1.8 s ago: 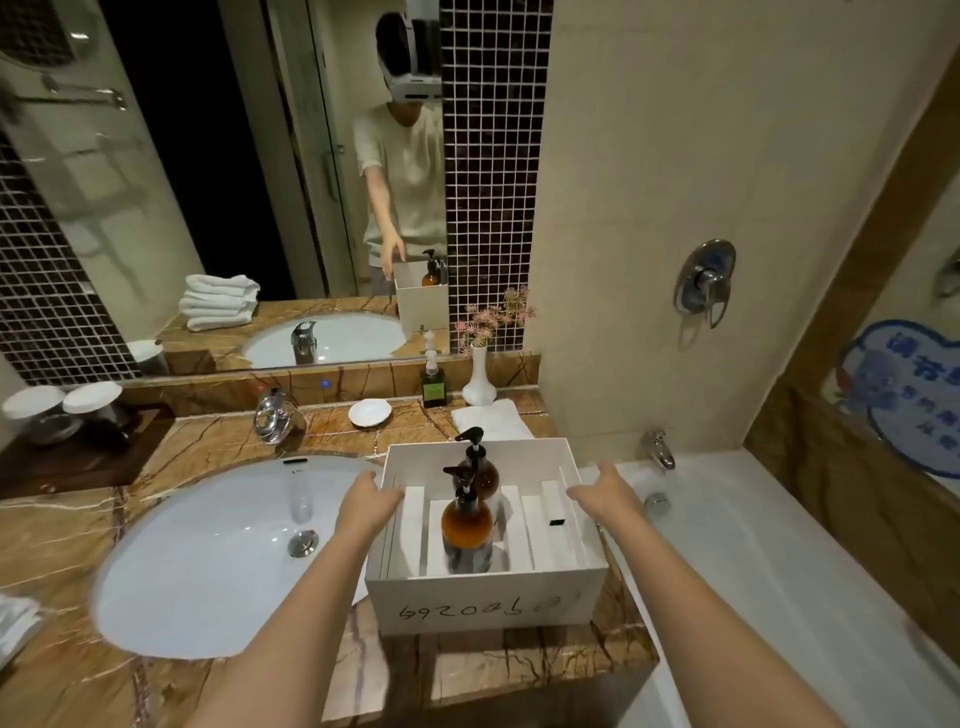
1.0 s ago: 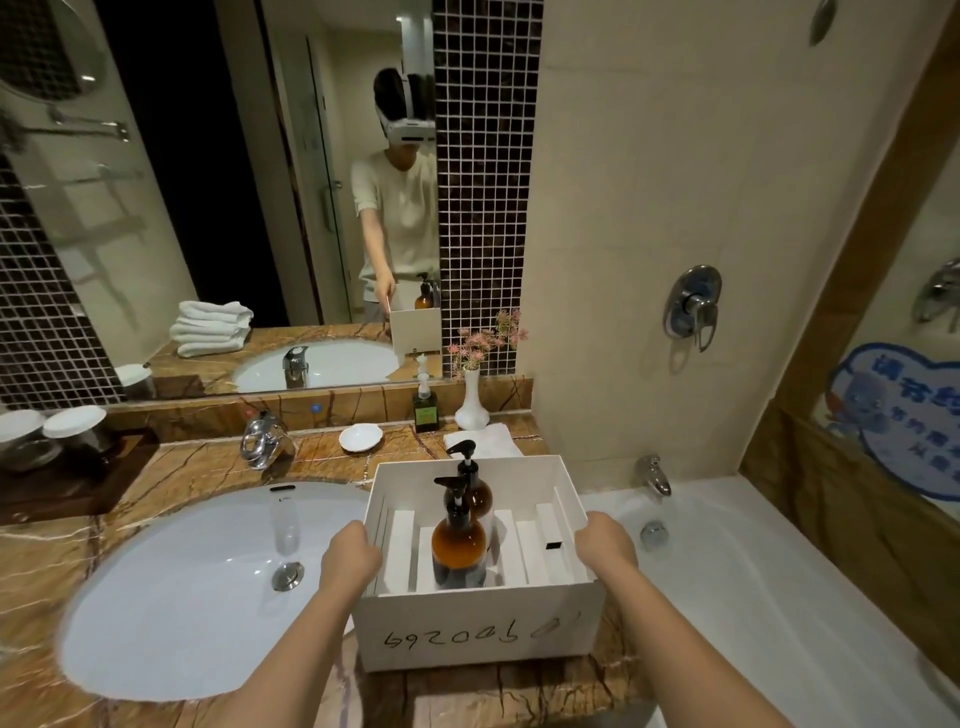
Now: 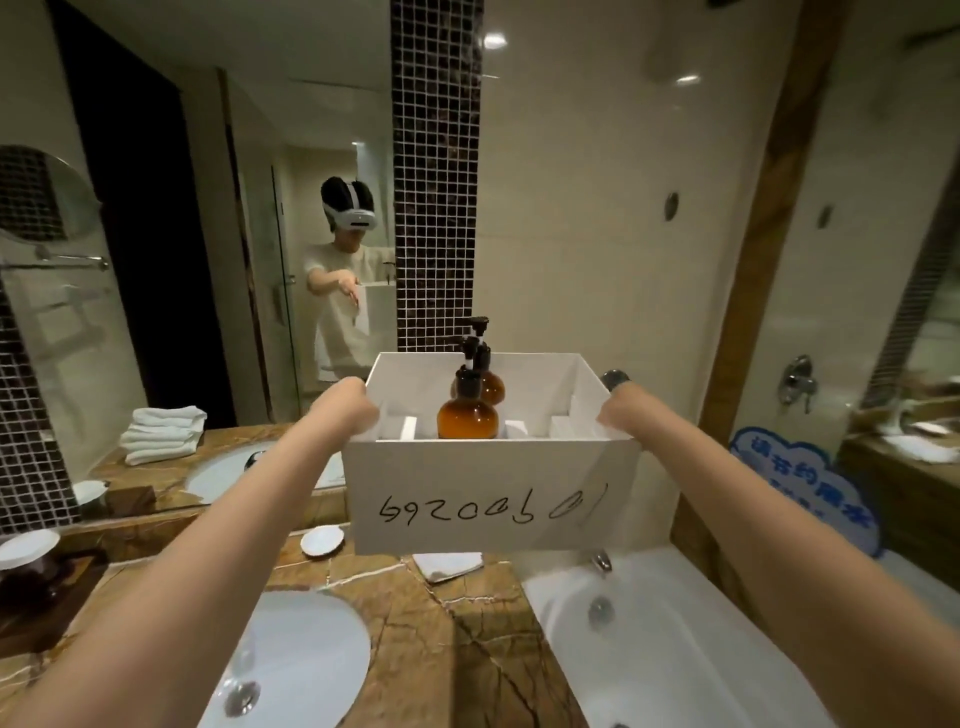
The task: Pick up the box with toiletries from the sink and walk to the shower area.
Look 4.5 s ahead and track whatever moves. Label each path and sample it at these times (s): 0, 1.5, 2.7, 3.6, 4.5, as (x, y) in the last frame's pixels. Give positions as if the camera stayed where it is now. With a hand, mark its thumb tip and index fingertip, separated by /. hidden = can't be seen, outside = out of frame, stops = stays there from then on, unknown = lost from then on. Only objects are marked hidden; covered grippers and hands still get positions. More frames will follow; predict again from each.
amber pump bottle with black label: (466, 420) outside hidden hidden hidden
left hand: (358, 413)/(365, 416) outside unknown

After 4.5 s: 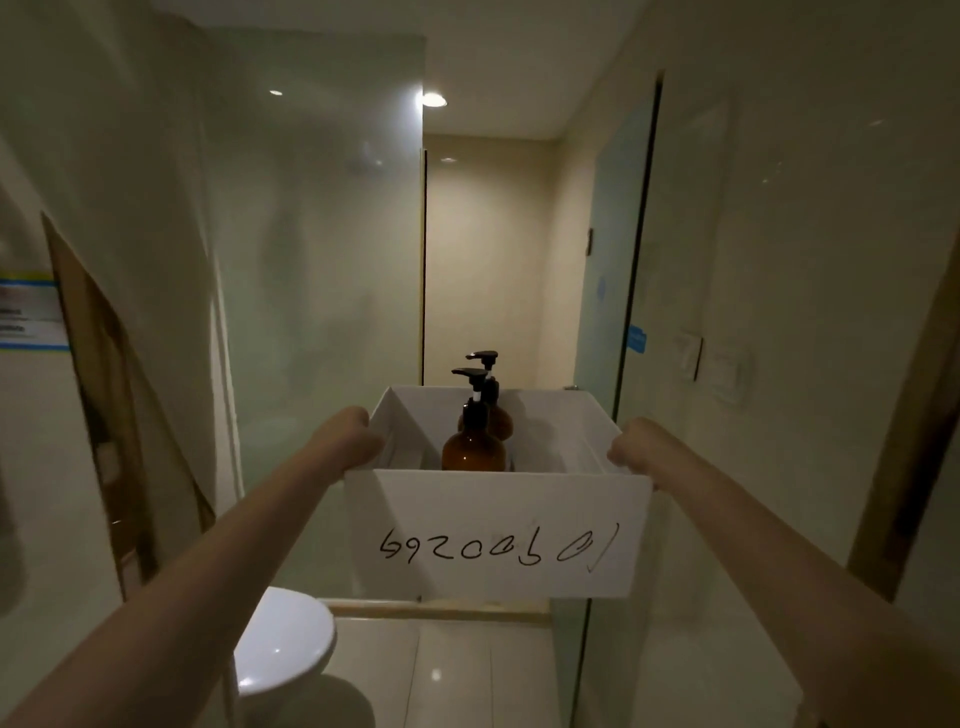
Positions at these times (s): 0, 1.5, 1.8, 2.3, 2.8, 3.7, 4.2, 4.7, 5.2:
white open box with handwritten numbers: (494, 494) (489, 356) (488, 347) (493, 337) (493, 330) (451, 321) (415, 319) (395, 320) (387, 336)
amber pump bottle with black label: (473, 453) (482, 339) (483, 331) (488, 324) (488, 319) (447, 311) (411, 310) (391, 313) (383, 331)
amber pump bottle with white label: (494, 423) (490, 328) (490, 322) (494, 316) (493, 312) (448, 306) (407, 305) (380, 309) (371, 327)
left hand: (368, 446)/(368, 442) (441, 337)/(444, 335) (445, 330)/(448, 328) (456, 321)/(459, 319) (460, 318)/(462, 316) (422, 312)/(425, 310) (391, 312)/(389, 313) (385, 315)/(381, 317) (380, 333)/(375, 336)
right hand: (617, 456)/(617, 461) (538, 345)/(541, 349) (533, 337)/(537, 340) (532, 330)/(535, 333) (527, 322)/(528, 325) (476, 313)/(475, 316) (432, 309)/(429, 312) (396, 310)/(392, 313) (384, 328)/(380, 331)

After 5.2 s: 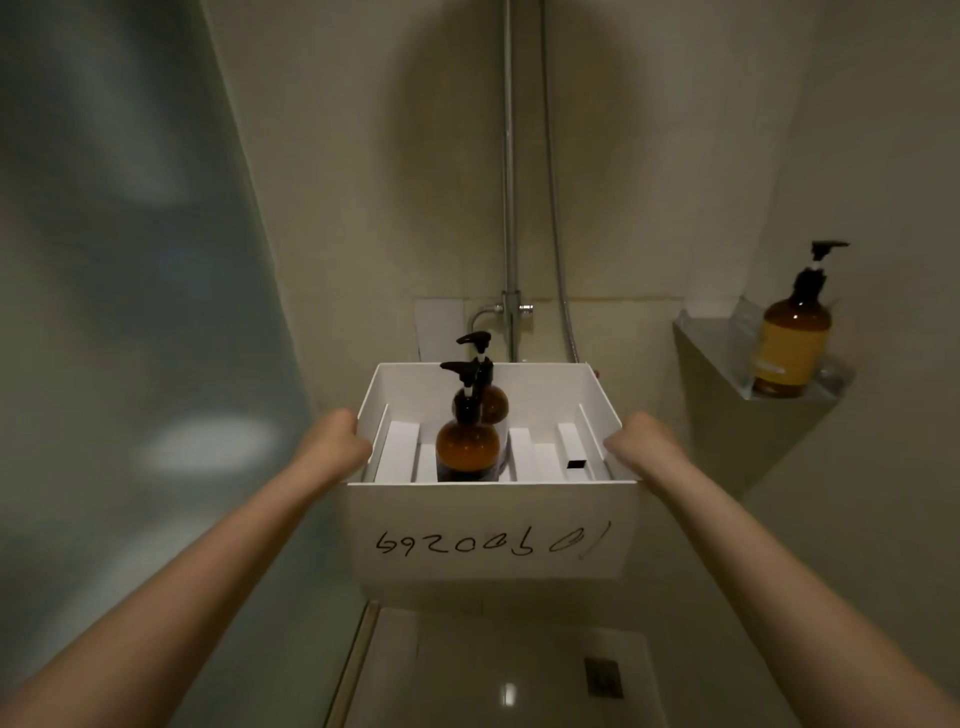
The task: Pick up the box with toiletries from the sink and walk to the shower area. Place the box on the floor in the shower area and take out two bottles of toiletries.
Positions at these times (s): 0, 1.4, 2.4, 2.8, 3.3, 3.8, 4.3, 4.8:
white open box with handwritten numbers: (490, 474) (492, 717) outside outside stops
amber pump bottle with black label: (466, 447) (480, 708) outside outside outside outside outside outside
amber pump bottle with white label: (486, 404) (490, 666) outside outside outside outside outside outside
left hand: (354, 441)/(357, 441) (418, 703)/(420, 692) outside outside outside outside outside outside
right hand: (618, 439)/(616, 438) (565, 700)/(569, 694) outside outside outside outside outside outside

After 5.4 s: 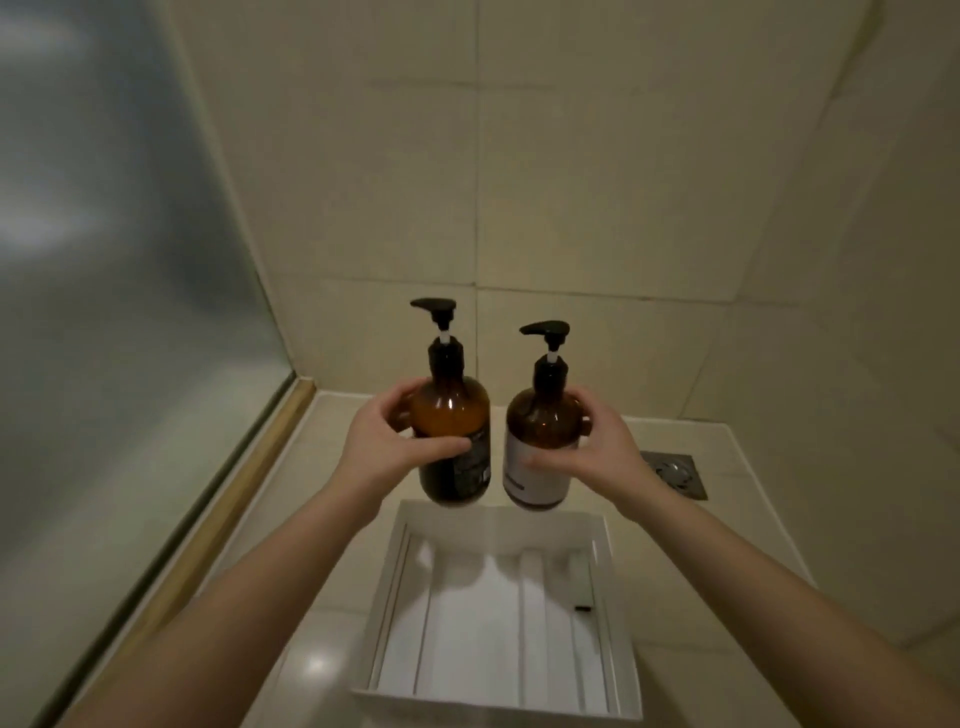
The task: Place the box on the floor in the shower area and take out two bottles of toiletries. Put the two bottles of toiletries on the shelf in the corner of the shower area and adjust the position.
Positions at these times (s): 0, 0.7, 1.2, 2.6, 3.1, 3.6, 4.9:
amber pump bottle with black label: (451, 432) outside hidden hidden hidden hidden hidden
amber pump bottle with white label: (542, 444) outside hidden hidden hidden hidden hidden
left hand: (468, 445)/(436, 383) outside unknown
right hand: (521, 455)/(542, 396) outside unknown

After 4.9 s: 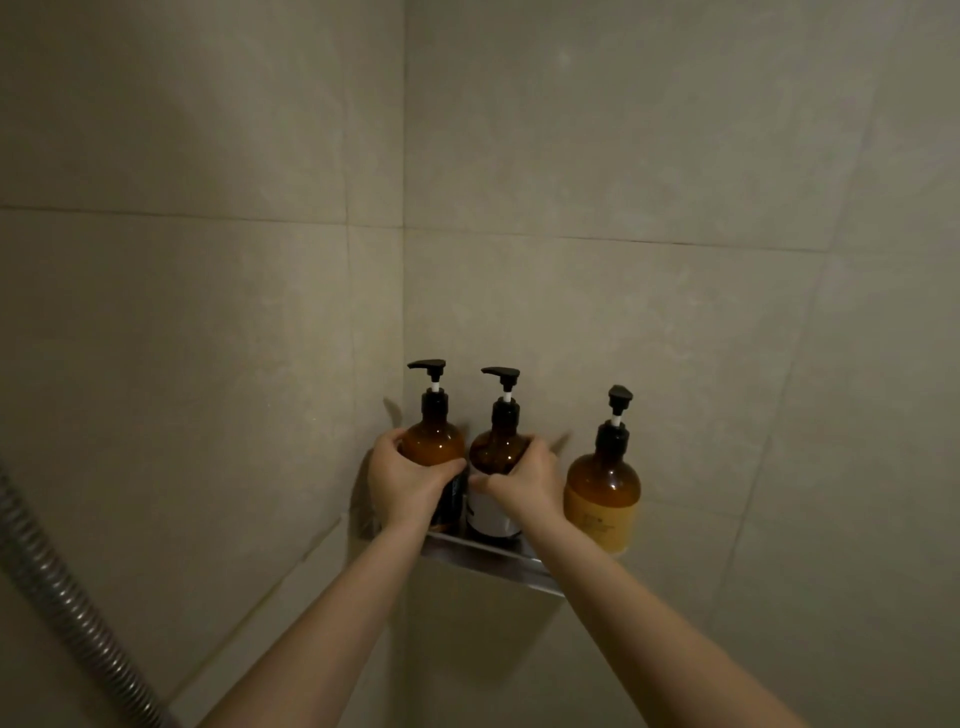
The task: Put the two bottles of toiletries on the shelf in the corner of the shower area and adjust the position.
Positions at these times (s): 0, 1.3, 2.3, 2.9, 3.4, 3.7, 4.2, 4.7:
amber pump bottle with black label: (434, 465) (459, 478) (459, 478) (459, 478) (459, 478) (459, 478) (459, 478) (449, 484)
amber pump bottle with white label: (497, 477) (499, 483) (505, 489) (507, 492) (514, 490) stops
left hand: (468, 459)/(414, 430) (504, 457)/(481, 414) (527, 461)/(504, 435) (533, 463)/(501, 444) (531, 464)/(508, 435) (530, 461)/(508, 431) (437, 423)/(443, 422) (458, 450)/(437, 413)
right hand: (468, 477)/(514, 445) (601, 477)/(634, 431) (567, 474)/(592, 444) (574, 487)/(588, 440) (588, 487)/(590, 445) stops

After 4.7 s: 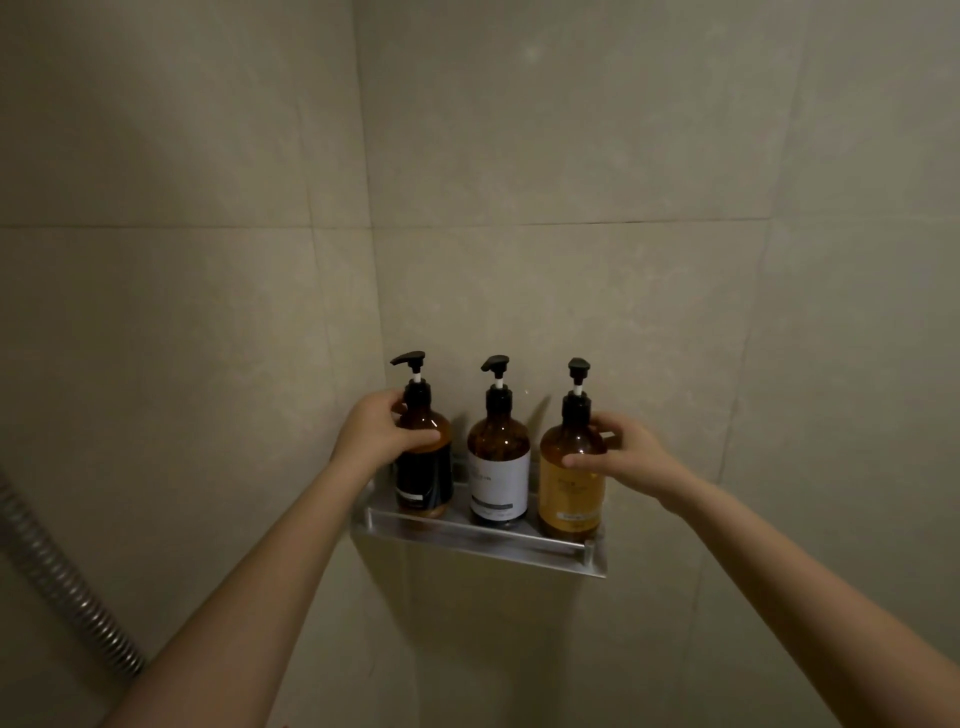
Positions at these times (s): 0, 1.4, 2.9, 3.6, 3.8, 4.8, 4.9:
left hand: (440, 435)/(419, 402) (429, 410)/(396, 384) (447, 435)/(418, 409) (557, 432)/(543, 405) (570, 450)/(551, 414) (565, 456)/(551, 420) (564, 456)/(549, 416)
right hand: (559, 457)/(568, 418) (561, 457)/(567, 418) (558, 455)/(569, 414) (551, 344)/(583, 362) (553, 356)/(586, 365) (560, 338)/(569, 343) (554, 350)/(577, 358)

